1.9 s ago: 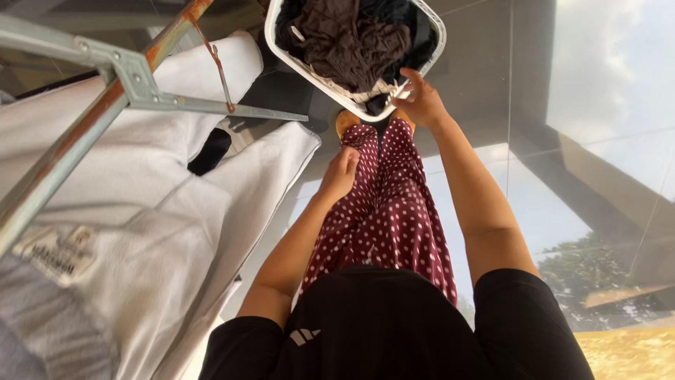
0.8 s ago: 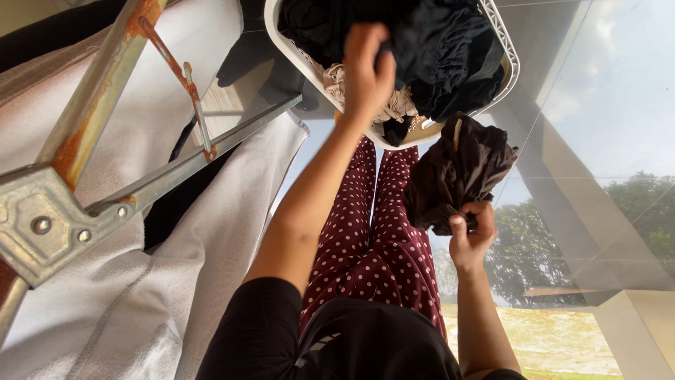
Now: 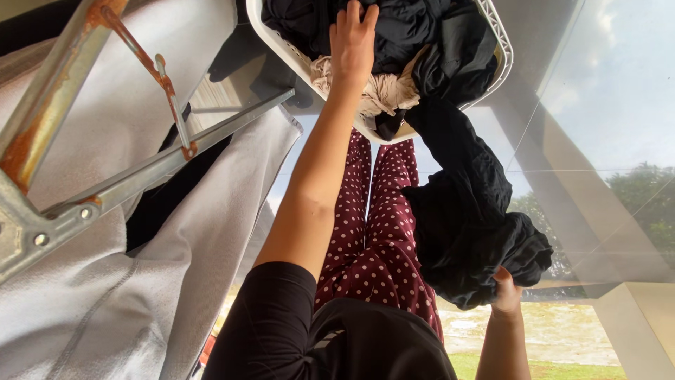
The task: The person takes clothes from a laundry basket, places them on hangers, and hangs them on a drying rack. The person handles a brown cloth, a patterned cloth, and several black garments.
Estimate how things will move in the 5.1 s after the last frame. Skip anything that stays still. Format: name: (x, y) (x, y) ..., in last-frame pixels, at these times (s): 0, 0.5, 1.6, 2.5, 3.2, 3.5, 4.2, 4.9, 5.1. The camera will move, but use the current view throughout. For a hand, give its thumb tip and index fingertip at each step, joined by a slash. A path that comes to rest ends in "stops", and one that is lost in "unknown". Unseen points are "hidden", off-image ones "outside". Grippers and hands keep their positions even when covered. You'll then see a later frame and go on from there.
crumpled black garment: (472, 222) (471, 216) (426, 66) (426, 66) (426, 66) (426, 66) (426, 66) hidden hidden
black shirt with white neck label: (385, 30) (345, 60) (389, 176) (420, 349) hidden outside outside outside outside
left hand: (367, 25)/outside (290, 94)/(271, 70) (292, 138)/(302, 114) (391, 240)/(389, 229) outside outside outside outside outside
right hand: (497, 269)/(492, 253) (489, 266)/(487, 248) (532, 188)/(532, 168) (448, 303)/(464, 307) unknown

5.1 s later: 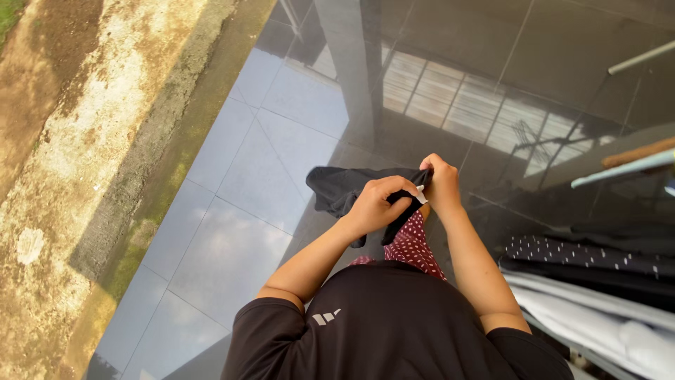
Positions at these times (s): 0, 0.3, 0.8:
black shirt with white neck label: (359, 192) (416, 129) outside
left hand: (402, 195)/(409, 188) (362, 107)/(378, 94) (408, 65)/(428, 52)
right hand: (426, 174)/(427, 169) (470, 100)/(471, 92) (531, 70)/(516, 60)

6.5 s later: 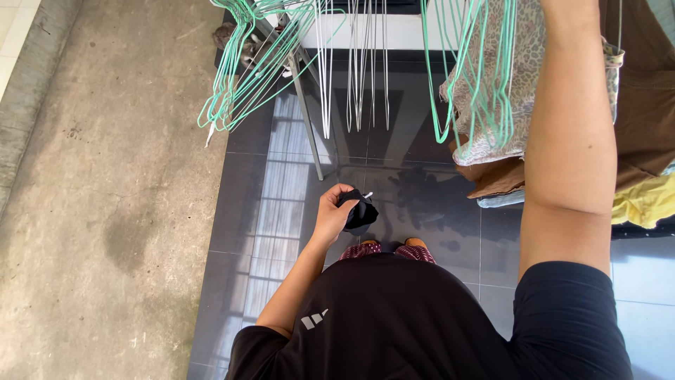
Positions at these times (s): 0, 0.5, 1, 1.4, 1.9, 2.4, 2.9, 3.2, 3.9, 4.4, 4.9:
black shirt with white neck label: (359, 211) (363, 218) (363, 223) (362, 210) (366, 198) (428, 215) (483, 267) (517, 263) (488, 299) (448, 294) (458, 303)
green hanger: hidden hidden (499, 119) (492, 212) (462, 243) (495, 263) (571, 304) (606, 317) (564, 307) (477, 274) (481, 293)
left hand: (357, 200)/(356, 196) (362, 202)/(361, 199) (364, 205)/(362, 202) (359, 194)/(358, 190) (366, 168)/(363, 164) (430, 201)/(429, 195) (492, 239)/(498, 230) (604, 342)/(603, 306) (562, 327)/(519, 311) (445, 289)/(406, 295) (459, 302)/(420, 296)

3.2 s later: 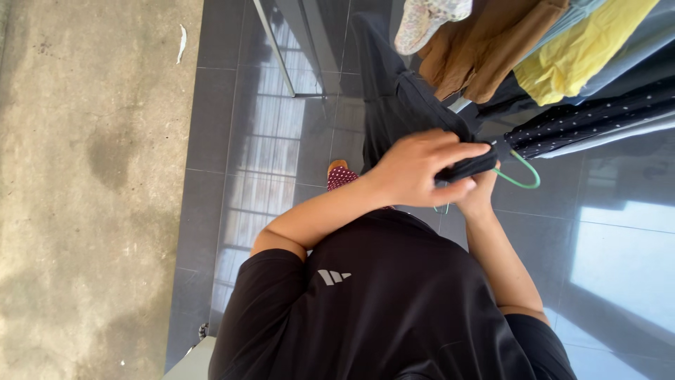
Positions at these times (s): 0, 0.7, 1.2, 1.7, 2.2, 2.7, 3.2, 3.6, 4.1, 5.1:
black shirt with white neck label: (411, 116) (387, 159) (356, 161) (357, 163) (369, 146) (333, 145) (350, 161) (372, 161) (347, 156) (394, 123)
green hanger: (496, 174) (474, 181) (385, 141) (380, 153) (388, 104) (350, 99) (323, 130) (332, 126) (356, 130) (391, 62)
left hand: (466, 175)/(472, 142) (423, 156)/(378, 137) (336, 141)/(296, 145) (352, 157)/(317, 152) (301, 135)/(272, 124) (279, 122)/(266, 125) (243, 132)/(237, 127) (255, 137)/(251, 135) (270, 127)/(263, 119) (309, 71)/(310, 75)
right hand: (445, 156)/(449, 152) (445, 167)/(437, 162) (448, 160)/(443, 143) (413, 154)/(421, 150) (437, 111)/(446, 107) (398, 152)/(407, 119) (444, 149)/(444, 152) (468, 127)/(477, 124) (433, 155)/(435, 136) (489, 108)/(500, 103)

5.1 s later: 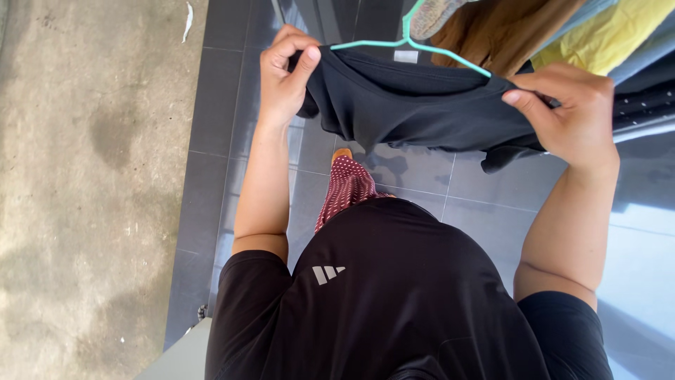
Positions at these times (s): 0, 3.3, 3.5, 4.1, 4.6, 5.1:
black shirt with white neck label: (406, 108) outside outside outside outside hidden
left hand: (320, 49)/(321, 53) outside (489, 69)/(519, 47) (628, 215)/(657, 200) (644, 188)/(656, 178) outside
right hand: (506, 95)/(518, 91) outside outside (659, 230)/outside outside outside

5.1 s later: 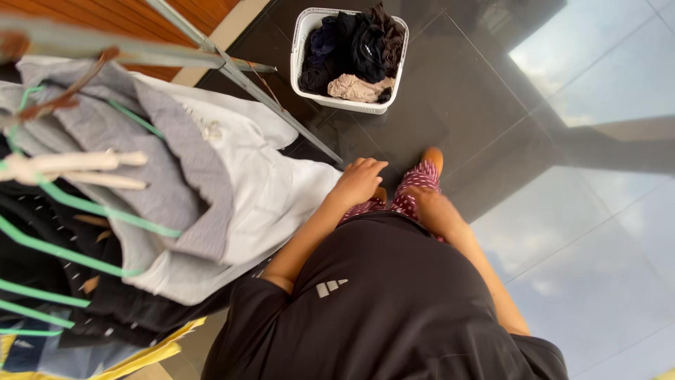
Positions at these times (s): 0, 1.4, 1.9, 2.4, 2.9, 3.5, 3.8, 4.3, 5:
beige patterned cloth: (359, 89) (359, 89) (365, 99) (369, 70) (382, 80) stops
brownish-black garment: (315, 76) (317, 83) (307, 31) outside outside outside outside outside outside
left hand: (378, 180)/(382, 163) (338, 95)/(330, 87) (329, 64)/(330, 66) (311, 41)/(307, 42) outside outside outside outside (311, 32)/(300, 23)
right hand: (417, 208)/(405, 192) (392, 85)/(379, 66) (368, 107)/(371, 93) (376, 82)/(380, 59) (367, 36)/(351, 19) outside outside outside outside

